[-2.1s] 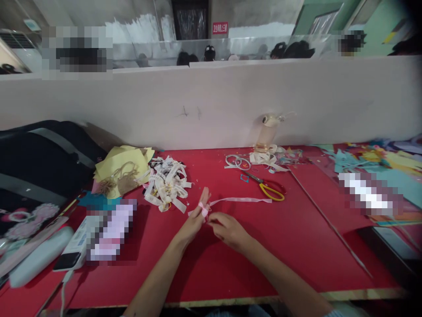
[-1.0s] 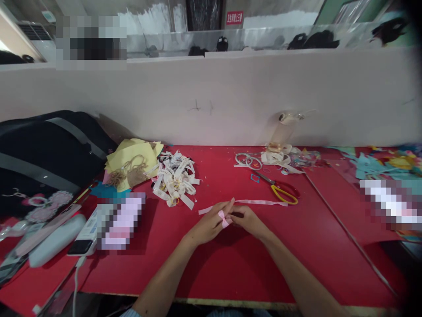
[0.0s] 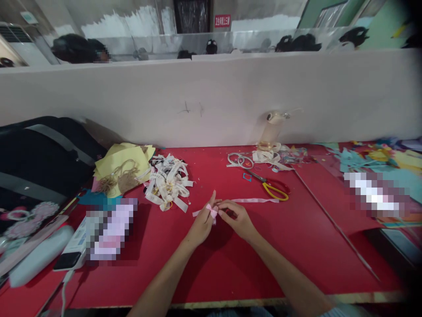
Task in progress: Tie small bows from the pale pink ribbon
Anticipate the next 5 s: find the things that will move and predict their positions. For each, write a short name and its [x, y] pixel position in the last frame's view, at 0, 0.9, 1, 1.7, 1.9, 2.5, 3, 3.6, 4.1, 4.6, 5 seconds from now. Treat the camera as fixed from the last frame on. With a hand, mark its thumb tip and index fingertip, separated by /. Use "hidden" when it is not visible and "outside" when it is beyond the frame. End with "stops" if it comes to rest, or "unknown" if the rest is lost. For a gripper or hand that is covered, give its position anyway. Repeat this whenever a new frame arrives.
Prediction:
pale pink ribbon bow: [212, 211] [210, 209] [210, 209] [214, 209] [215, 209] [212, 210] [215, 210] [215, 209] [213, 206] [217, 206] [221, 205]
left hand: [216, 207]/[212, 191] [213, 207]/[209, 192] [212, 206]/[208, 191] [216, 208]/[216, 193] [216, 210]/[217, 193] [217, 215]/[220, 198] [220, 216]/[223, 201] [218, 214]/[222, 201] [212, 205]/[218, 193] [215, 206]/[223, 195] [215, 206]/[224, 203]

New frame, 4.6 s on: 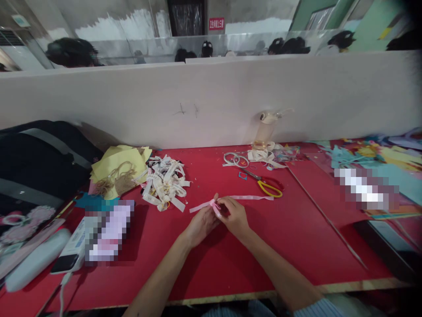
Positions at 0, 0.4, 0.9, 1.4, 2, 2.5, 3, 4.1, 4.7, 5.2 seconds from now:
left hand: [211, 205]/[219, 194] [211, 205]/[220, 202] [212, 207]/[216, 204] [209, 208]/[214, 201] [212, 208]/[214, 205] [213, 207]/[215, 204] [215, 209]/[214, 205] [215, 208]/[215, 207] stops

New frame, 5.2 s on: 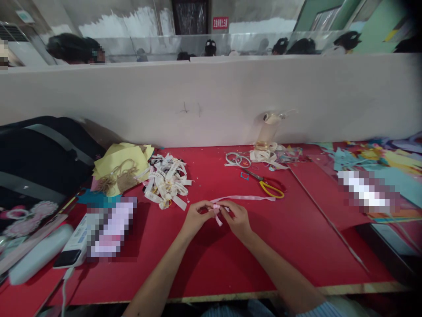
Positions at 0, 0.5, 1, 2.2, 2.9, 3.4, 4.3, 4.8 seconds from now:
left hand: [217, 211]/[216, 209] [212, 207]/[212, 205] [216, 209]/[217, 207] [214, 206]/[218, 197] [212, 204]/[214, 199] [215, 207]/[217, 204] [209, 204]/[209, 196] [213, 207]/[211, 193]

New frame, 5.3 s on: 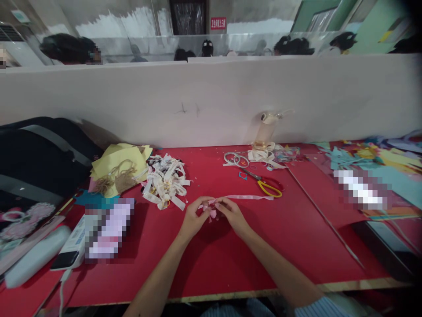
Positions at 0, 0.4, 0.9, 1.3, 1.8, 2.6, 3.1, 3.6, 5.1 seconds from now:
pale pink ribbon bow: [211, 209] [206, 206] [209, 208] [208, 210] [211, 205] [214, 208] [214, 207] [178, 178] [178, 178]
pale pink ribbon strip: [239, 196] [239, 196] [239, 196] [239, 196] [239, 196] [239, 196] [239, 196] [231, 200] [225, 243]
left hand: [210, 207]/[213, 200] [210, 208]/[213, 194] [209, 207]/[214, 198] [208, 206]/[214, 199] [213, 205]/[213, 205] [213, 207]/[215, 205] [209, 205]/[212, 205] [197, 197]/[197, 186] [211, 213]/[212, 213]
right hand: [217, 204]/[214, 205] [214, 207]/[213, 209] [212, 208]/[212, 207] [211, 213]/[211, 215] [222, 199]/[218, 202] [221, 201]/[218, 203] [222, 199]/[219, 199] [220, 205]/[215, 203] [220, 243]/[218, 239]

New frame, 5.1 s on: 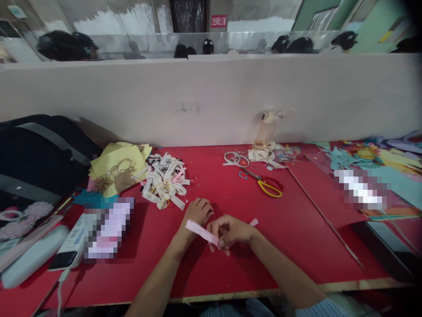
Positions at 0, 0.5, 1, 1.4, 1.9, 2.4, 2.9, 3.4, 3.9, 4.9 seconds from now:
pale pink ribbon strip: [226, 244] [223, 229] [230, 227] [232, 227] [234, 229] [234, 229] [235, 234] [218, 206] [216, 214] [205, 208]
left hand: [211, 213]/[212, 213] [205, 201]/[206, 200] [195, 197]/[195, 194] [193, 195]/[194, 192] [197, 197]/[197, 193] [205, 202]/[206, 198] [214, 208]/[218, 207] [215, 211]/[218, 208] [214, 208]/[217, 211] [188, 195]/[189, 194]
right hand: [220, 243]/[218, 240] [213, 211]/[214, 211] [216, 208]/[220, 216] [218, 206]/[224, 215] [217, 207]/[223, 217] [216, 206]/[216, 209] [216, 209]/[213, 204] [221, 206]/[222, 208] [219, 209]/[220, 210] [213, 216]/[211, 215]

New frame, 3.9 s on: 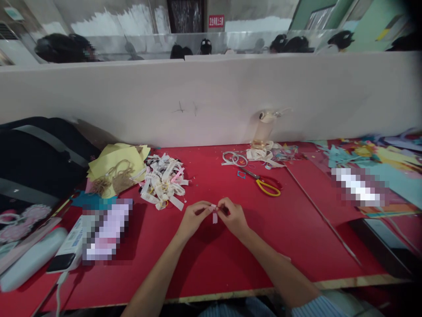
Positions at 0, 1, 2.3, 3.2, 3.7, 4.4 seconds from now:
pale pink ribbon strip: [215, 214] [203, 208] [207, 248] [206, 222] [208, 223] [200, 209]
left hand: [212, 208]/[216, 211] [187, 195]/[187, 195] [210, 207]/[211, 214] [211, 210]/[224, 224] [220, 231]/[228, 230] [203, 201]/[213, 199]
right hand: [217, 209]/[219, 209] [211, 216]/[210, 215] [219, 205]/[214, 195] [216, 213]/[208, 206] [213, 214]/[207, 212] [211, 217]/[209, 218]

